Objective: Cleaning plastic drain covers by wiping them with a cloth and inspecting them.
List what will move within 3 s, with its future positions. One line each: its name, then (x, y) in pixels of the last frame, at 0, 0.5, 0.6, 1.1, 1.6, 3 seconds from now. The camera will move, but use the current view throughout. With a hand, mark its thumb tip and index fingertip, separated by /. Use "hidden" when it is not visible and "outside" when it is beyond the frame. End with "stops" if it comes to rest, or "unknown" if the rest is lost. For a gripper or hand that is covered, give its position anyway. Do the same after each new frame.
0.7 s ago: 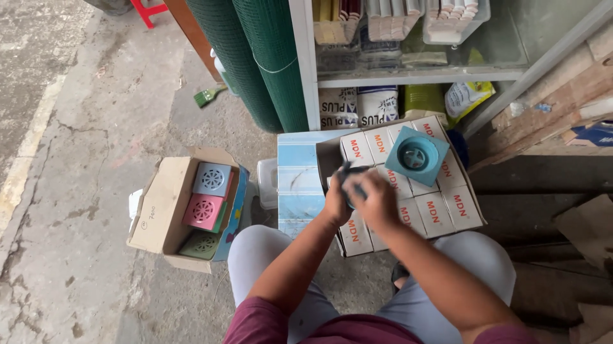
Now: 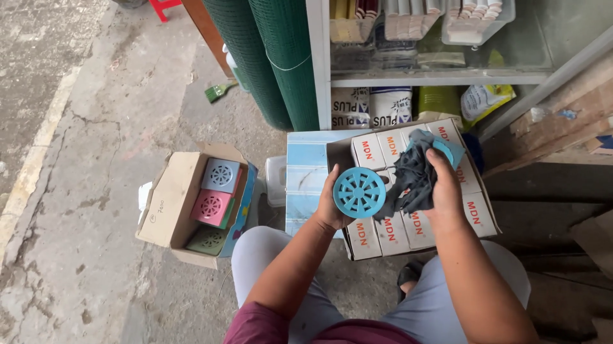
round blue plastic drain cover: (359, 192) (365, 193) (364, 197) (346, 178) (366, 171) (349, 176)
dark gray cloth: (412, 179) (398, 181) (385, 185) (393, 191) (397, 180) (379, 202)
left hand: (338, 166)/(374, 173) (344, 171)/(374, 174) (349, 174)/(373, 174) (321, 160)/(351, 161) (333, 160)/(342, 152) (336, 185)/(340, 158)
right hand: (427, 150)/(423, 154) (390, 177)/(402, 169) (373, 182)/(379, 176) (395, 178)/(401, 170) (387, 175)/(391, 165) (364, 197)/(374, 191)

